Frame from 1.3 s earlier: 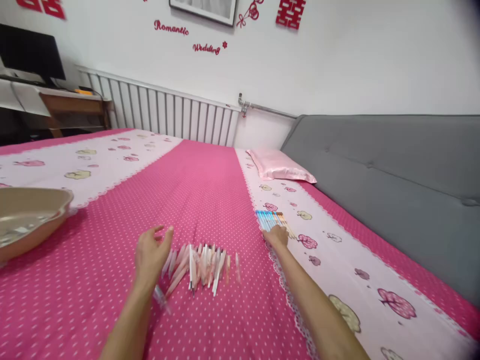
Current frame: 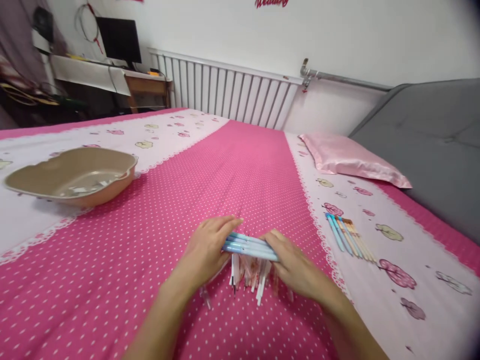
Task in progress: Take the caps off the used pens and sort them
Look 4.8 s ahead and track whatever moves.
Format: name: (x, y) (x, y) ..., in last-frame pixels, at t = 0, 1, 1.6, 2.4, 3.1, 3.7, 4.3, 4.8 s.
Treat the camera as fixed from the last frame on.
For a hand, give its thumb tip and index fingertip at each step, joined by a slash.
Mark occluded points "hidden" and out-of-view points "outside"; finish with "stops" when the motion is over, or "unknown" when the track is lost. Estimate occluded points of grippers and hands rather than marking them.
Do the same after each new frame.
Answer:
light blue pen with turquoise cap: hidden (239, 219) (237, 245) (236, 241) (237, 229) (232, 228) (229, 227) (247, 239)
light blue pen with blue cap: hidden (226, 228) (228, 243) (225, 241) (218, 230) (208, 228) (204, 227) (179, 226)
light blue pen with blue cap: hidden hidden (246, 235) (304, 255) stops
light blue pen with turquoise cap: hidden hidden (252, 231) (324, 255) stops
light blue pen with blue cap: hidden (250, 219) (263, 231) (331, 260) stops
left hand: (230, 246)/(242, 222) (244, 234)/(252, 227) (246, 230)/(245, 238) (241, 228)/(247, 230) (240, 226)/(245, 228) (235, 223)/(236, 224) (228, 220)/(231, 221) (204, 213)/(202, 217)
right hand: (274, 257)/(262, 255) (242, 250)/(240, 246) (246, 249)/(238, 248) (251, 254)/(243, 262) (248, 251)/(238, 256) (252, 243)/(241, 254) (250, 243)/(241, 256) (256, 247)/(258, 246)

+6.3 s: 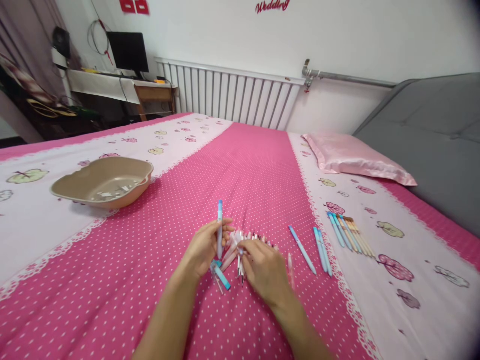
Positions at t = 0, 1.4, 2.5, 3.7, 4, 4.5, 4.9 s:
light blue pen with blue cap: (220, 229) (245, 231) (235, 225) (280, 235) (253, 246) (255, 247) hidden
light blue pen with blue cap: (303, 249) (303, 249) (303, 249) (303, 249) (303, 249) (301, 242) (260, 242)
left hand: (224, 222)/(232, 222) (245, 223)/(245, 224) (234, 217)/(237, 217) (235, 235)/(232, 247) (241, 237)/(234, 242) (233, 229)/(230, 234) (258, 232)/(262, 227)
right hand: (248, 254)/(238, 248) (264, 246)/(261, 242) (261, 236)/(251, 238) (287, 237)/(287, 229) (255, 249)/(253, 241) (304, 249)/(304, 252) (264, 247)/(252, 247)

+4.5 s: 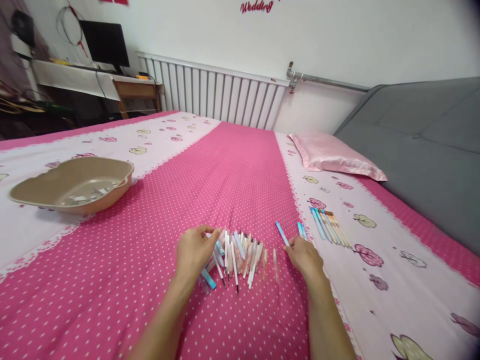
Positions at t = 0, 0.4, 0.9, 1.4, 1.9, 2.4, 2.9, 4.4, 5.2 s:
light blue pen with blue cap: (285, 239) (242, 241) (233, 235) (224, 227) (220, 225) (237, 229) (242, 236) (228, 229) (239, 228)
left hand: (218, 229)/(215, 235) (240, 232)/(246, 226) (236, 229)/(238, 230) (223, 221)/(226, 221) (219, 218)/(222, 221) (208, 213)/(211, 218) (200, 212)/(200, 223) (231, 228)/(232, 233) (227, 227)/(223, 224)
right hand: (288, 245)/(288, 248) (246, 246)/(235, 247) (236, 247)/(240, 239) (242, 238)/(245, 238) (239, 242)/(244, 229) (248, 236)/(252, 235) (251, 236)/(252, 232) (252, 231)/(253, 243) (307, 240)/(308, 242)

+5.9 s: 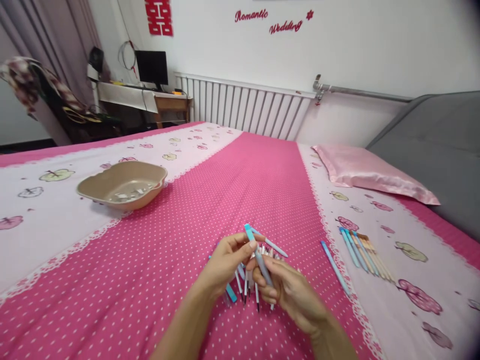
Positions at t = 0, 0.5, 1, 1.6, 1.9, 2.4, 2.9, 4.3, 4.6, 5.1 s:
light blue pen with blue cap: (270, 243) (270, 243) (270, 243) (270, 243) (270, 243) (270, 243) (270, 243) (270, 243) (268, 241) (257, 238)
light blue pen with turquoise cap: (259, 256) (256, 246) (257, 246) (257, 238) (248, 232) (248, 234) (254, 238) hidden hidden hidden
left hand: (259, 242)/(266, 239) (259, 241)/(254, 241) (260, 242)/(268, 241) (257, 234)/(259, 232) (248, 228)/(249, 225) (248, 229)/(249, 226) (244, 226)/(245, 225) (245, 240)/(240, 255) (244, 238)/(240, 251) (261, 238)/(261, 228)
right hand: (264, 257)/(251, 269) (259, 253)/(258, 246) (265, 249)/(254, 265) (263, 251)/(272, 243) (269, 246)/(264, 257) (275, 252)/(272, 253) (269, 249)/(269, 246) (274, 245)/(270, 242) (280, 248)/(276, 249) (271, 248)/(266, 249)

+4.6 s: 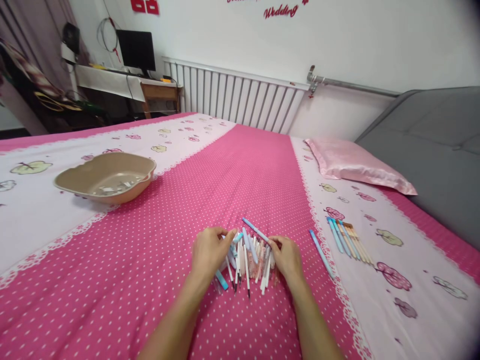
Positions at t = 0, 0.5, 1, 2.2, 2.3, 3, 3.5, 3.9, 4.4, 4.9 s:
light blue pen with blue cap: (258, 232) (246, 229) (243, 227) (264, 240) (264, 240) hidden hidden hidden hidden hidden
light blue pen with blue cap: (322, 253) (322, 253) (322, 253) (319, 247) (318, 243) (255, 240) (249, 234) (243, 229) (238, 226) (234, 225)
left hand: (234, 231)/(230, 243) (250, 230)/(251, 219) (243, 223)/(243, 229) (228, 229)/(221, 237) (230, 228)/(224, 236) (257, 236)/(261, 235) (255, 230)/(253, 238) (243, 223)/(245, 226) (235, 219)/(238, 224) (234, 219)/(236, 219)
right hand: (270, 239)/(266, 240) (260, 239)/(255, 240) (262, 241)/(262, 238) (320, 253)/(324, 249) (321, 251)/(320, 247) (261, 247)/(250, 247) (257, 246)/(251, 237) (262, 239)/(259, 238) (261, 242)/(263, 241) (258, 239)/(248, 239)

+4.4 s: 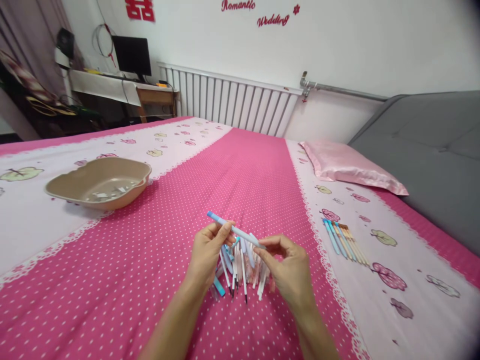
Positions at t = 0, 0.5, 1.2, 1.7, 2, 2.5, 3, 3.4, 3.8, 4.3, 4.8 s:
light blue pen with blue cap: (235, 230) (230, 229) (264, 236) (275, 228) (265, 235) (265, 235) (265, 235) (265, 235) hidden hidden hidden
bunch of blue and orange pens: (344, 242) (344, 242) (344, 242) (344, 242) (344, 242) (341, 227) (336, 225) (307, 214) (242, 238) stops
left hand: (232, 223)/(235, 228) (230, 223)/(232, 223) (218, 218)/(218, 221) (239, 229)/(234, 247) (243, 233)/(238, 236) (234, 224)/(228, 224) (228, 222)/(222, 224) (218, 221)/(215, 221) (241, 259)/(239, 223) (224, 242)/(234, 238) (229, 241)/(237, 234)
right hand: (258, 246)/(259, 245) (255, 243)/(245, 244) (267, 238)/(267, 232) (280, 235)/(280, 227) (278, 240)/(271, 226) (326, 234)/(364, 236) (335, 235)/(342, 236) (318, 232)/(315, 221) (273, 240)/(266, 243) (278, 243)/(266, 247) (282, 243)/(269, 247)

